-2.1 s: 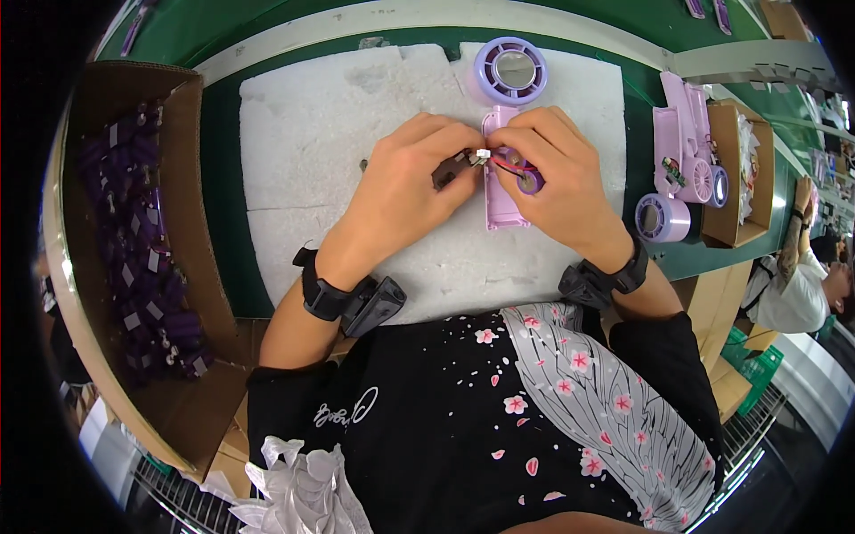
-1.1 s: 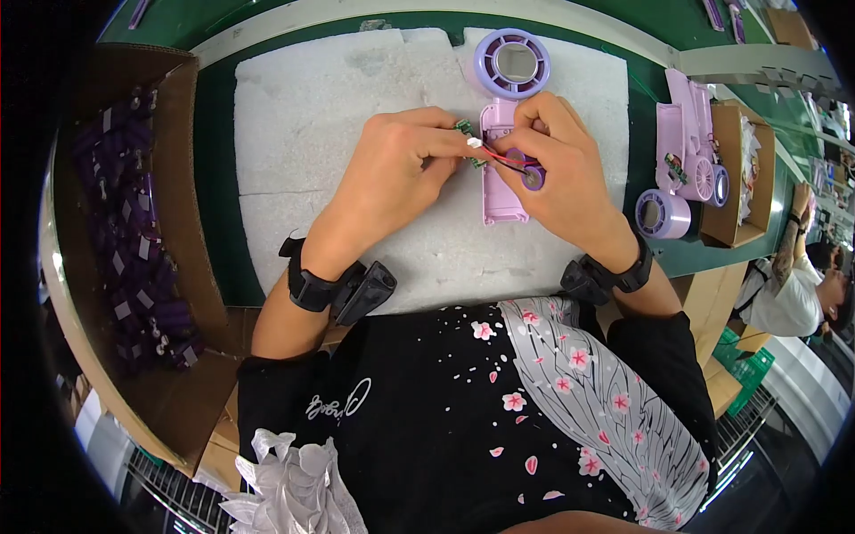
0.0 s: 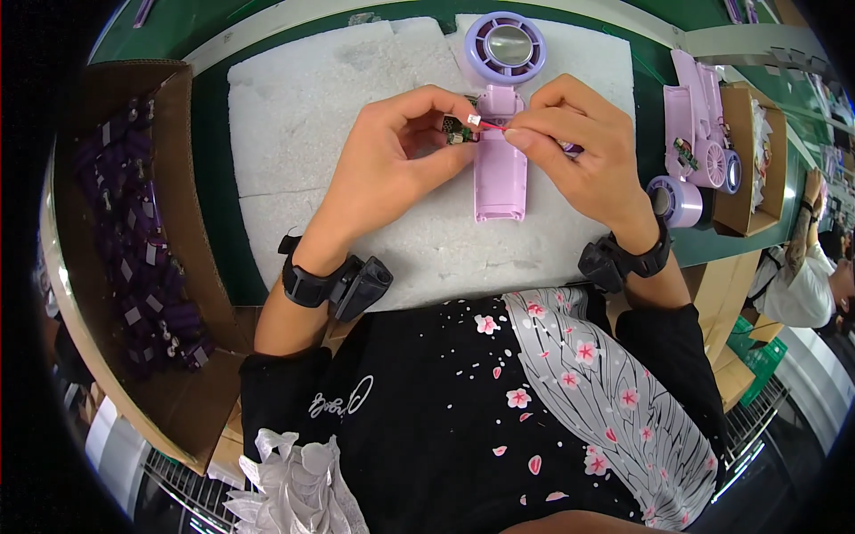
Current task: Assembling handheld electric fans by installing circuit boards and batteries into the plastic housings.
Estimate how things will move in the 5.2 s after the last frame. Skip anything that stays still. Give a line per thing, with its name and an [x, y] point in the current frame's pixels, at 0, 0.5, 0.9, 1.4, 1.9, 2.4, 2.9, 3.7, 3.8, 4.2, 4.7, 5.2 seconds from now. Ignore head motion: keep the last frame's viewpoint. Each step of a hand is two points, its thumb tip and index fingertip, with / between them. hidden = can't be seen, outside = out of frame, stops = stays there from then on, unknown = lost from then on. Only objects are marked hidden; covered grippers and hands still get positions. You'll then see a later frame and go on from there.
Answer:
small green circuit board: [460, 125] [455, 125] [458, 121] [462, 125] [466, 127] [466, 118] [475, 117] [496, 112] [499, 115] [505, 115] [505, 113] [513, 118]
purple battery pack: [568, 143] [550, 148] [553, 145] [556, 151] [558, 152] [549, 152] [546, 151] [549, 142] [551, 142] [551, 142] [555, 145] [563, 153]
left hand: [470, 149]/[472, 134] [478, 134]/[478, 122] [479, 140]/[480, 127] [481, 143]/[482, 133] [471, 157]/[480, 126] [464, 147]/[478, 110] [459, 145]/[470, 113] [468, 138]/[482, 96] [471, 136]/[485, 97] [474, 134]/[484, 106] [468, 132]/[486, 104] [489, 151]/[505, 97]
right hand: [511, 135]/[514, 125] [500, 145]/[503, 125] [497, 151]/[502, 124] [502, 150]/[504, 138] [511, 146]/[501, 129] [502, 149]/[497, 134] [501, 148]/[498, 134] [502, 133]/[502, 93] [502, 134]/[504, 92] [505, 130]/[507, 90] [509, 125]/[512, 90] [522, 120]/[530, 103]

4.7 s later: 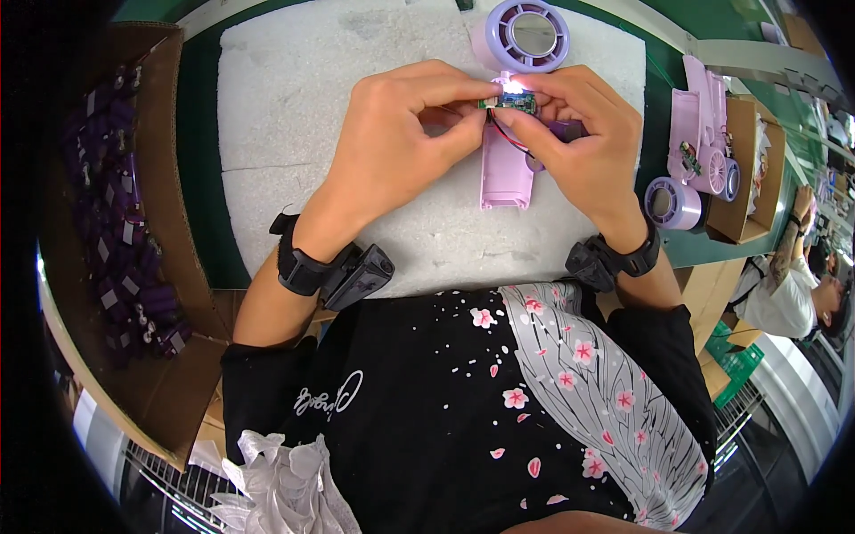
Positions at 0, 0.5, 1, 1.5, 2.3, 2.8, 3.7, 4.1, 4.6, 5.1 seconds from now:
pink and lavender fan housing: [513, 101] [516, 102] [516, 102] [518, 102] [518, 104] [499, 94] [473, 73] [478, 73] stops
small green circuit board: [509, 100] [517, 105] [517, 115] [519, 116] [514, 117] [497, 104] [473, 78] [480, 81] [487, 83] [493, 82]
purple battery pack: [557, 138] [565, 146] [571, 146] [572, 146] [573, 148] [560, 152] [558, 151] [569, 143] [503, 155] [497, 148]
left hand: [469, 117]/[490, 89] [488, 137]/[510, 84] [484, 138]/[507, 88] [477, 128]/[509, 90] [480, 118]/[525, 100] [460, 120]/[508, 95] [454, 96]/[483, 57] [467, 104]/[488, 63] [469, 101]/[492, 64] [473, 94]/[498, 65]
right hand: [512, 113]/[519, 78] [525, 109]/[536, 93] [530, 124]/[534, 104] [529, 125]/[530, 104] [526, 125]/[543, 109] [528, 171]/[537, 119] [592, 229]/[508, 101] [605, 207]/[517, 93] [516, 193]/[500, 116] [500, 194]/[496, 117]

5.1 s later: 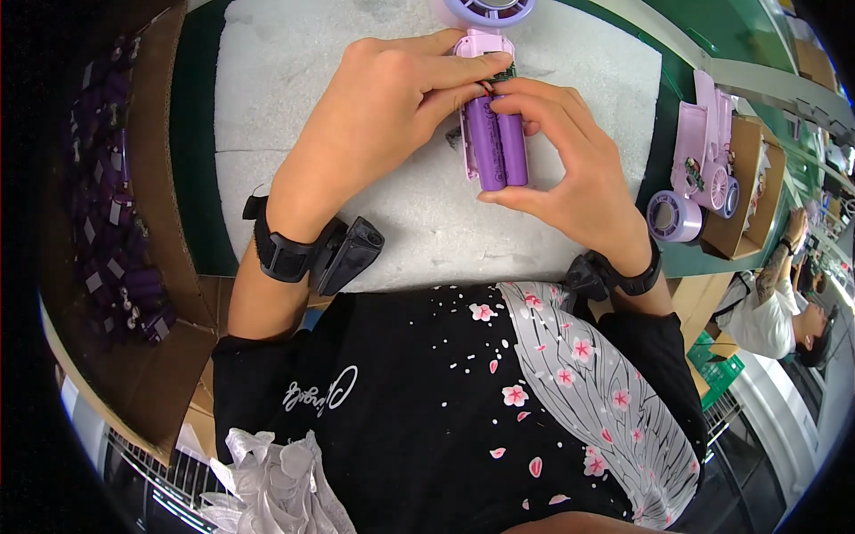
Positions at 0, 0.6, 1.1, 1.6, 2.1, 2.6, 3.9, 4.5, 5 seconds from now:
pink and lavender fan housing: [486, 65] [489, 65] [489, 65] [489, 61] [491, 96] [471, 82] outside stops
small green circuit board: [497, 73] [497, 74] [495, 74] [489, 76] [479, 110] [467, 90] outside outside hidden
purple battery pack: [497, 142] [499, 134] [499, 130] [491, 126] [484, 153] [467, 134] outside stops
pink and lavender fan housing: [684, 179] [684, 179] [684, 179] [684, 179] [684, 179] [684, 179] [554, 97] [513, 71] [519, 76]
small green circuit board: [693, 174] [693, 174] [693, 174] [693, 174] [693, 174] [693, 174] [547, 89] [518, 86] [533, 97]
left hand: [475, 85]/[503, 57] [466, 83]/[505, 54] [466, 89]/[495, 56] [478, 125]/[499, 63] [470, 150]/[492, 92] [448, 128]/[475, 72] [391, 17]/outside [112, 89]/[111, 57] unknown
right hand: [493, 188]/[496, 110] [507, 178]/[504, 110] [500, 174]/[511, 130] [492, 141]/[510, 96] [488, 132]/[490, 117] [466, 176]/[467, 117] [530, 135]/[511, 133] [510, 129]/[492, 141] [544, 119]/[527, 106]

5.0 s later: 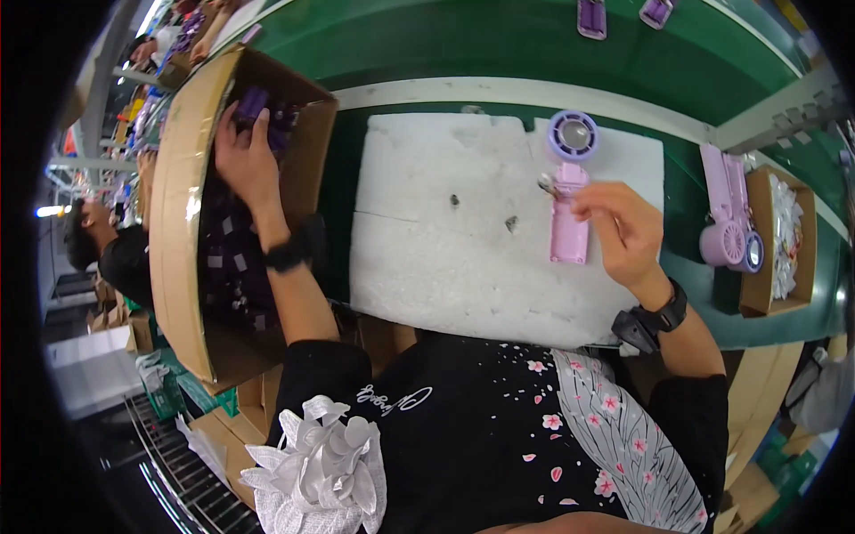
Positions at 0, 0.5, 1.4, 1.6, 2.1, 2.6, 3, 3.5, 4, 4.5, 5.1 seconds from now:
small green circuit board: [554, 190] [546, 180] [541, 188] [541, 195] [552, 189] [543, 181] [535, 182] [537, 182] [537, 175] [543, 173] [555, 186]
purple battery pack: [251, 107] [621, 188] [594, 237] [595, 237] [596, 229] [617, 220] [613, 226] [614, 222] [612, 223] [610, 226] [615, 232]
left hand: [265, 111]/[239, 103] [548, 212]/[554, 168] [528, 216]/[550, 205] [531, 220]/[551, 211] [538, 229]/[554, 219] [558, 225]/[559, 210] [555, 216]/[557, 208] [540, 218]/[562, 183] [540, 209]/[551, 171] [538, 209]/[550, 179] [539, 211]/[568, 180]
right hand: [593, 219]/[577, 207] [588, 186]/[596, 179] [579, 229]/[578, 214] [578, 227]/[578, 212] [577, 221]/[577, 201] [584, 210]/[589, 192] [574, 221]/[578, 210] [577, 222]/[576, 211] [575, 225]/[574, 214] [573, 227]/[571, 216] [577, 223]/[579, 211]

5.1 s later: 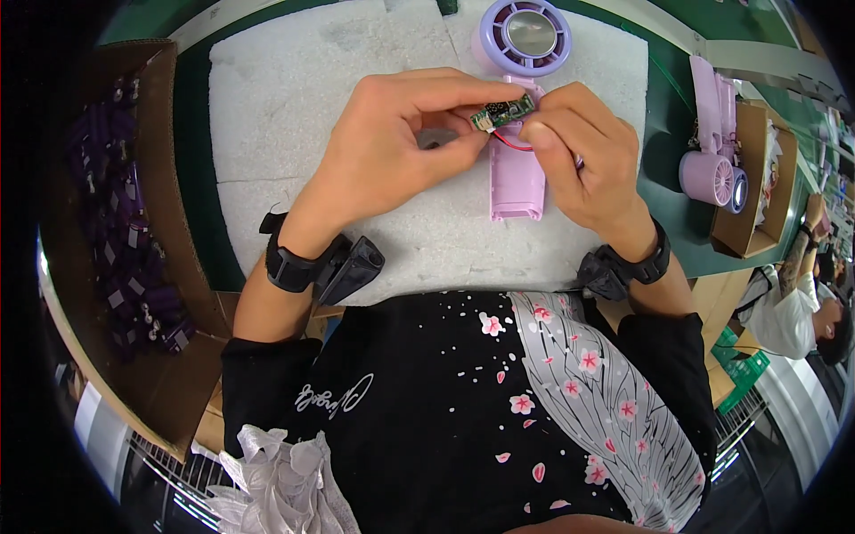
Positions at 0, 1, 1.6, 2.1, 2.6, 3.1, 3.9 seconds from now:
pink and lavender fan housing: [518, 103] [518, 103] [518, 103] [525, 107] [524, 108] [524, 108] [484, 86]
small green circuit board: [502, 113] [519, 114] [519, 110] [529, 119] [526, 123] [529, 120] [483, 95]
purple battery pack: [574, 155] [571, 146] [578, 139] [584, 138] [585, 145] [585, 142] [562, 119]
left hand: [473, 133]/[513, 92] [483, 129]/[500, 101] [485, 132]/[505, 97] [500, 150]/[512, 97] [496, 151]/[511, 100] [492, 123]/[518, 100] [453, 120]/[492, 83]
right hand: [523, 141]/[527, 127] [520, 134]/[530, 88] [521, 127]/[534, 87] [542, 125]/[551, 101] [538, 132]/[542, 108] [537, 131]/[545, 105] [567, 135]/[560, 99]

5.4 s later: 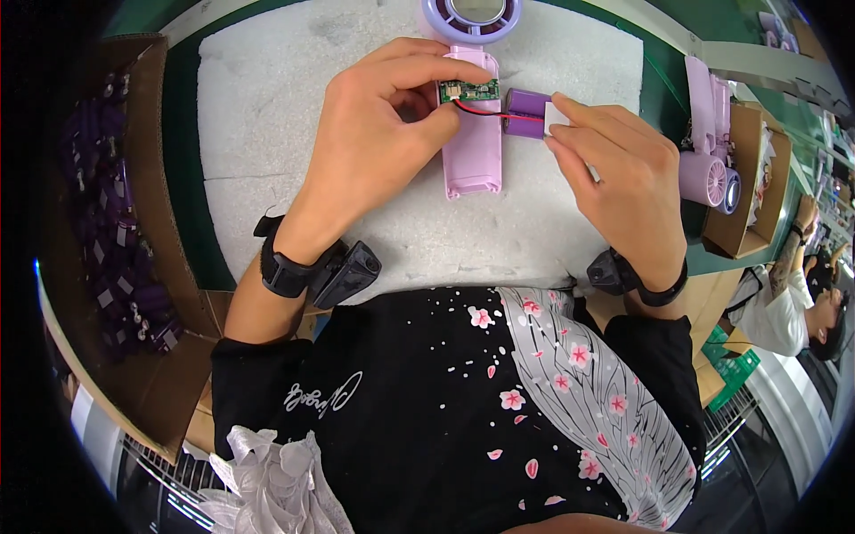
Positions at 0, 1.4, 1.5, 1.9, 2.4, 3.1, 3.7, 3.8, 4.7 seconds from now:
pink and lavender fan housing: [470, 81] [474, 76] [476, 77] [478, 78] [482, 74] [483, 76] [485, 75] [481, 82] outside
small green circuit board: [469, 91] [475, 88] [476, 90] [488, 90] [494, 89] [491, 89] [485, 90] [480, 97] hidden
purple battery pack: [545, 116] [543, 170] [545, 172] [558, 149] [499, 160] [496, 147] [487, 141] [484, 139] outside
white adhesive backing paper: [556, 119] outside outside outside outside outside outside outside hidden
left hand: [443, 110]/[481, 73] [453, 107]/[484, 69] [457, 108]/[485, 72] [474, 110]/[494, 74] [469, 105]/[498, 69] [461, 105]/[505, 72] [475, 146]/[496, 79] [471, 145]/[490, 76] [465, 66]/[467, 17]
right hand: [562, 143]/[562, 134] [532, 179]/[508, 96] [548, 203]/[502, 100] [573, 221]/[530, 75] [515, 203]/[498, 122] [507, 190]/[515, 149] [497, 181]/[495, 113] [492, 161]/[488, 101] [521, 20]/outside

